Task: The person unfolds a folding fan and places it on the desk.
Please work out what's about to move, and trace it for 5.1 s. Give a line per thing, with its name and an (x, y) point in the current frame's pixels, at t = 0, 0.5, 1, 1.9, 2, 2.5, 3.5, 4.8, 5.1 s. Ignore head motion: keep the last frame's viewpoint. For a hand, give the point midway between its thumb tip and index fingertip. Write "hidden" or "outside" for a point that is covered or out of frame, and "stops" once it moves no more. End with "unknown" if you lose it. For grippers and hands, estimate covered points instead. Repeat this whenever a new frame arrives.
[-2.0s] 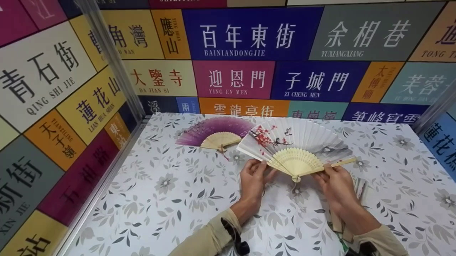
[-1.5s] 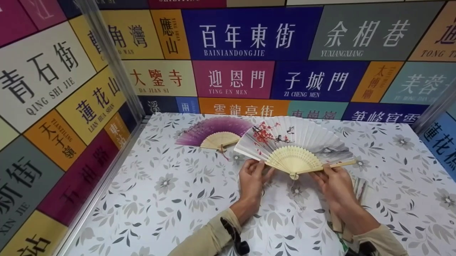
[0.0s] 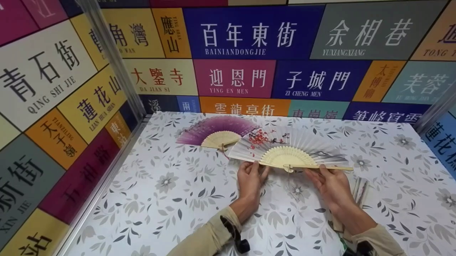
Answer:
white folding fan with red blossoms: (289, 148) (290, 153) (294, 154) (292, 157) (294, 158) (291, 152) stops
green folding fan with tassel: (337, 223) (337, 223) (337, 223) (337, 223) (337, 223) (337, 223) (337, 198) (312, 167) (315, 164)
left hand: (262, 157) (263, 161) (265, 163) (267, 163) (269, 164) (283, 172) (337, 202) (304, 164) (301, 164)
right hand: (323, 160) (322, 161) (323, 158) (324, 159) (327, 160) (339, 165) (339, 164) (307, 156) (308, 157)

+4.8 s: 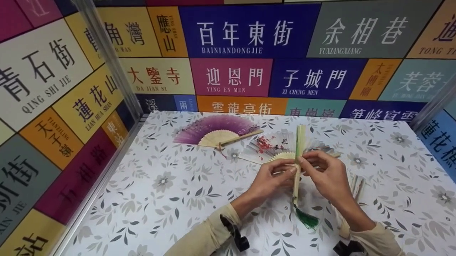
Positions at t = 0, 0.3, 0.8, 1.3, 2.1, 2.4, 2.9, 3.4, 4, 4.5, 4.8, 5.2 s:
green folding fan with tassel: (298, 164) (297, 163) (297, 161) (297, 160) (298, 158) (297, 158) (298, 156) (297, 155) (296, 153) (296, 151) stops
left hand: (300, 162) (298, 162) (295, 162) (294, 163) (292, 161) (292, 160) (290, 158) (288, 157) (285, 155) (284, 154) stops
right hand: (304, 154) (305, 155) (306, 154) (308, 154) (311, 153) (312, 153) (313, 153) (314, 152) (316, 152) stops

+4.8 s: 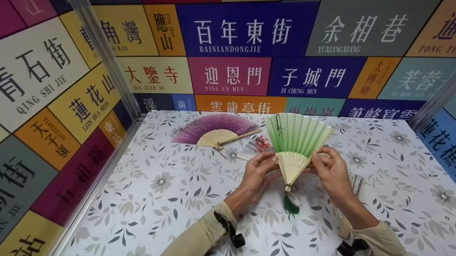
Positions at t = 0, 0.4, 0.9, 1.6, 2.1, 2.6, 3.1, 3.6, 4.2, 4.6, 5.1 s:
green folding fan with tassel: (294, 150) (294, 149) (294, 148) (294, 145) (293, 144) (292, 143) (291, 143) (290, 140) (290, 139) (288, 137) (287, 136)
left hand: (281, 154) (279, 153) (278, 152) (275, 150) (275, 150) (274, 150) (272, 150) (270, 150) (268, 148) (266, 146) (263, 146)
right hand: (317, 151) (317, 151) (319, 149) (323, 148) stops

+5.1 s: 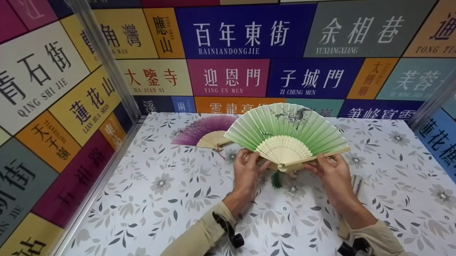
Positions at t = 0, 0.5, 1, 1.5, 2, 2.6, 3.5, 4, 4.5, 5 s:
green folding fan with tassel: (286, 137) (284, 135) (282, 133) (280, 131) (280, 130) (278, 131) (237, 142) (216, 146) (199, 156) (194, 166)
left hand: (262, 147) (260, 146) (256, 146) (254, 145) (254, 146) (253, 149) (216, 163) (197, 169) (184, 178) (169, 183)
right hand: (323, 146) (322, 148) (320, 149) (319, 149) (321, 150) (319, 152) (279, 156) (256, 156) (235, 160) (226, 166)

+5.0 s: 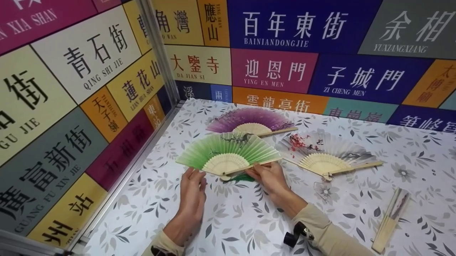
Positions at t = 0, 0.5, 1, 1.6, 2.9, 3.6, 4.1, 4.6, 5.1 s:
white folding fan with grey ink painting: (390, 220) (390, 220) (390, 220) (390, 220) (390, 220) (381, 194) (367, 173) (343, 149) (339, 150)
left hand: (203, 167) (223, 153) (247, 152) (290, 165) (382, 237) (381, 206) (365, 185) (345, 160) (336, 156)
right hand: (258, 159) (256, 168) (258, 174) (297, 180) (401, 189) (398, 157) (384, 142) (347, 158) (344, 160)

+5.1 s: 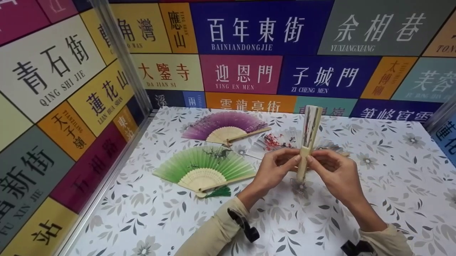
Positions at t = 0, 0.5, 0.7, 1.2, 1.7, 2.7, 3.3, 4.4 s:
white folding fan with grey ink painting: (306, 146) (306, 145) (307, 144) (309, 141) (310, 139) (311, 136) (309, 135) (307, 133)
left hand: (305, 152) (305, 152) (304, 151) (302, 150) (301, 150) (297, 148) (295, 147) (290, 145)
right hand: (313, 154) (313, 154) (314, 154) (319, 153) (320, 152) (323, 150) (325, 149) (327, 148)

